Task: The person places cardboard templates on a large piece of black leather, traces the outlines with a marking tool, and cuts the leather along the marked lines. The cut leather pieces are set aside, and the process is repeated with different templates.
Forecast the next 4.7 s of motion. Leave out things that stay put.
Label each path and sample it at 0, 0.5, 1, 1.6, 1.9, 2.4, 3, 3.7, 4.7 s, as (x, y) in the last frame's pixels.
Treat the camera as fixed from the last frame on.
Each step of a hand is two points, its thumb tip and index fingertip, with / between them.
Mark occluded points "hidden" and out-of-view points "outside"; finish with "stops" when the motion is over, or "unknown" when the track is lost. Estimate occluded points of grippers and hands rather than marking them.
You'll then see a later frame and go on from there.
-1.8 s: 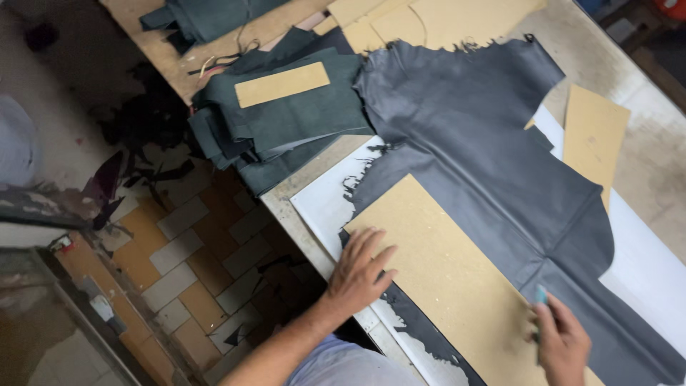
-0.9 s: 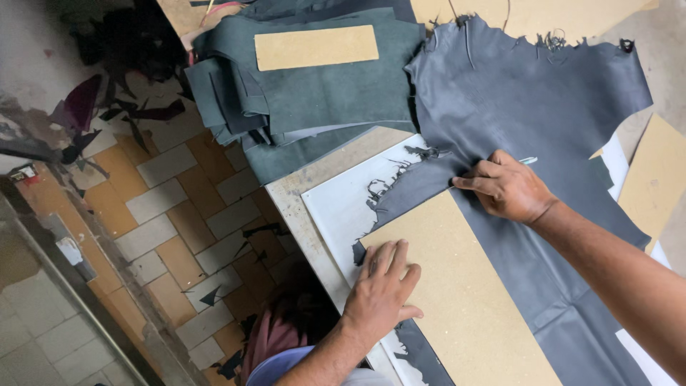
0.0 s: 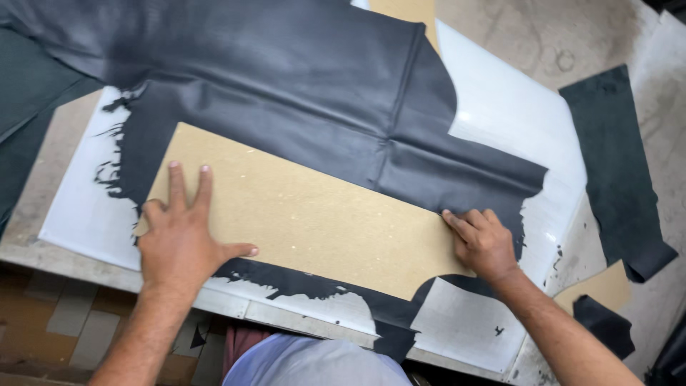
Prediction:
teal craft knife: hidden hidden (460, 338) hidden hidden hidden (482, 284) hidden (461, 217)
long notched cardboard template: (305, 220) (303, 218) (315, 220) (352, 231) (345, 228) (328, 225) (312, 215) (305, 208) (311, 215)
left hand: (255, 258)/(202, 170) (251, 252)/(194, 170) (254, 252)/(206, 166) (205, 182)/(267, 170) (196, 186)/(266, 175) (167, 205)/(257, 179) (394, 292)/(372, 240) (377, 271)/(369, 239) (385, 283)/(389, 231)
right hand: (454, 223)/(444, 213) (502, 242)/(497, 233) (454, 339)/(460, 328) (175, 249)/(161, 231) (210, 258)/(200, 244) (437, 317)/(430, 305) (436, 303)/(426, 292) (481, 281)/(471, 270) (466, 226)/(459, 215)

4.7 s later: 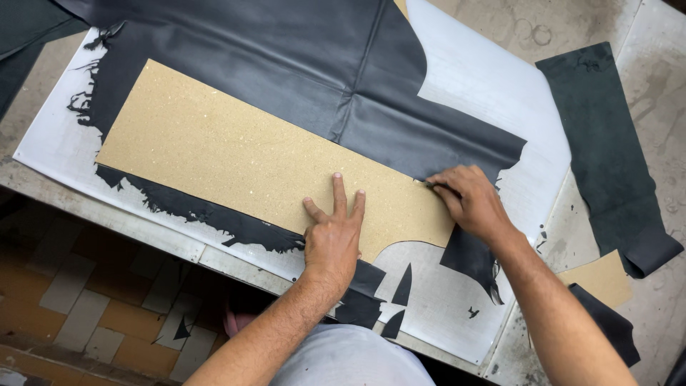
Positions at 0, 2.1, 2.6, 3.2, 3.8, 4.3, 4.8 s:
teal craft knife: (431, 183) (406, 318) (392, 318) (374, 319) (426, 289) (414, 275) (548, 241)
long notched cardboard template: (273, 166) (307, 177) (331, 178) outside outside stops
long notched black leather panel: hidden hidden hidden (294, 185) (300, 187) (275, 194) (283, 194)
ragged black leather strip: (247, 231) (286, 265) hidden hidden hidden hidden hidden
left hand: (349, 248)/(354, 191) (266, 255)/(274, 252) (216, 157)/(201, 87) outside (154, 163)/(129, 130) (140, 162)/(112, 130) (159, 161)/(143, 147)
right hand: (436, 192)/(429, 182) (379, 306)/(384, 292) unknown

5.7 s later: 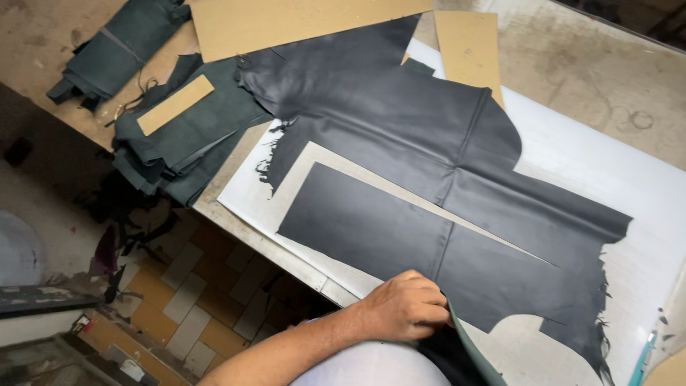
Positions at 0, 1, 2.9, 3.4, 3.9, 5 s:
teal craft knife: (643, 359) (643, 359) hidden (651, 374) (625, 375) (628, 325)
long notched black leather panel: (418, 244) (543, 299) hidden hidden hidden hidden
long green-backed leather panel: (461, 348) (397, 246) hidden hidden hidden hidden
stack of dark green leather pieces: (188, 129) (188, 129) (194, 104) (194, 108) stops
left hand: (440, 336)/(457, 316) (315, 207)/(300, 175) (179, 136)/(144, 122) unknown
right hand: outside (476, 299)/(490, 276) unknown

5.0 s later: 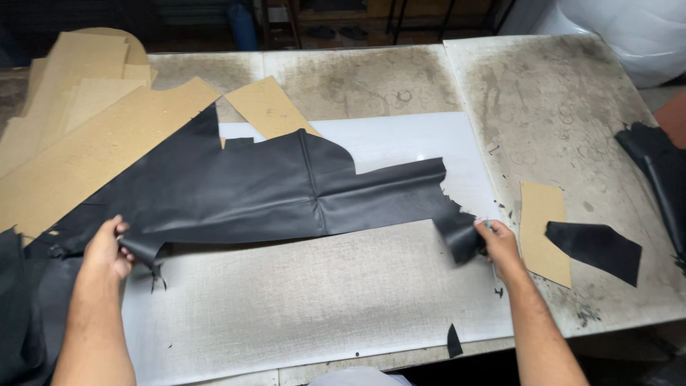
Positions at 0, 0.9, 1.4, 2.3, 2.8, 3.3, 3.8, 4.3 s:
teal craft knife: (488, 226) (554, 287) (519, 270) (527, 303) (559, 337) (515, 296) (514, 303) (519, 286)
large black leather hide: (263, 193) (281, 244) (280, 248) (263, 267) (271, 269) (265, 263) (246, 269) (246, 269)
tapered cardboard template with writing: (268, 107) (268, 107) (268, 107) (268, 107) (268, 107) (268, 107) (275, 115) (295, 111)
left hand: (124, 203)/(126, 219) (142, 309)/(139, 312) (125, 309)/(105, 305) (436, 301)/(423, 260) (474, 290)/(453, 239) (398, 214)/(392, 193) (307, 141)/(273, 150) (299, 130)/(283, 116)
right hand: (475, 219)/(475, 226) (533, 273)/(537, 277) (490, 273)/(506, 269) (496, 311)/(500, 284) (527, 336)/(531, 333) (496, 294)/(489, 288) (495, 305)/(491, 298) (492, 290)/(481, 281)

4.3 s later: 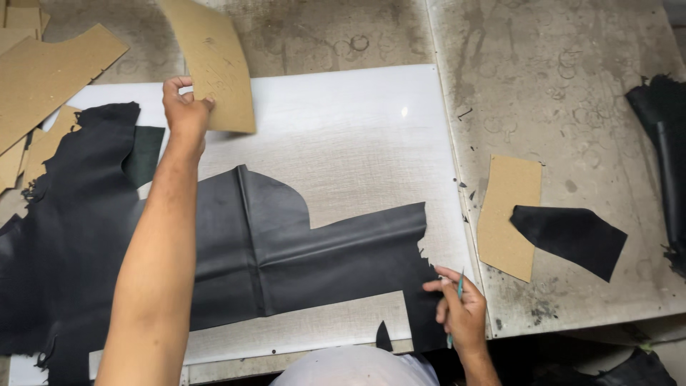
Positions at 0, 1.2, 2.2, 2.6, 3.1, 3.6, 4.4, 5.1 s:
teal craft knife: (460, 287) (445, 288) (455, 283) (335, 242) (380, 218) (439, 227) (395, 266) (354, 302)
tapered cardboard template with writing: (214, 66) (348, 260) (354, 258) (355, 261) (353, 261) (356, 258) (371, 255) (372, 256)
left hand: (213, 93)/(193, 75) (291, 314)/(287, 295) (293, 316)/(297, 299) (345, 294)/(334, 266) (352, 294)/(334, 268) (324, 276)/(324, 267) (326, 247)/(382, 235) (345, 246)/(377, 235)
right hand: (439, 282)/(432, 270) (423, 283)/(426, 269) (431, 280)/(434, 265) (337, 247)/(329, 235) (343, 240)/(324, 233) (429, 233)/(427, 220) (285, 275)/(291, 271) (310, 317)/(296, 307)

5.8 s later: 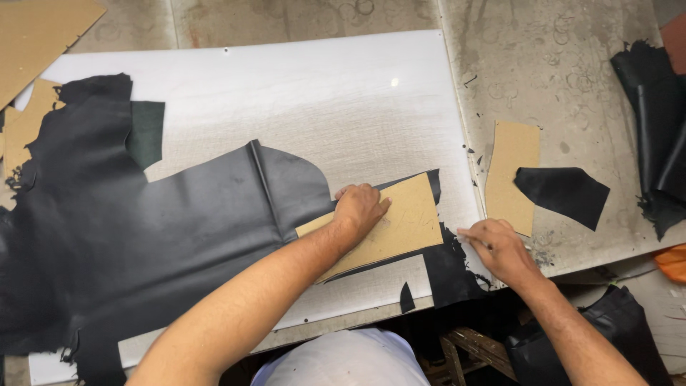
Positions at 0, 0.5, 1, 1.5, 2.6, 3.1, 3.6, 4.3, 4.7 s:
teal craft knife: (485, 244) (436, 186) (454, 269) (524, 227) (507, 223) (392, 231) (366, 231) (416, 250) (311, 248)
large black leather hide: (150, 247) (150, 247) (150, 247) (150, 247) (150, 247) (158, 241) (163, 240) (176, 228) (181, 223)
tapered cardboard template with writing: (381, 227) (366, 224) (362, 228) (374, 229) (450, 283) (391, 117) stops
ragged black leather offcut: hidden hidden (441, 272) (474, 236) hidden hidden hidden hidden hidden
short green-backed leather panel: hidden hidden hidden hidden (432, 250) (397, 86) stops
left hand: (357, 221)/(380, 202) (390, 230)/(418, 190) (390, 222)/(413, 191) (366, 267)/(343, 215) (405, 258)/(401, 262) (314, 190)/(295, 162) (308, 200)/(295, 175) (79, 333)/(74, 343) (44, 277)/(71, 260)
right hand: (470, 241)/(460, 228) (433, 193)/(433, 175) (452, 274)/(450, 259) (495, 222)/(500, 220) (486, 233)/(477, 233) (398, 246)/(396, 221) (372, 239)/(362, 224) (397, 253)/(403, 250) (299, 252)/(309, 263)

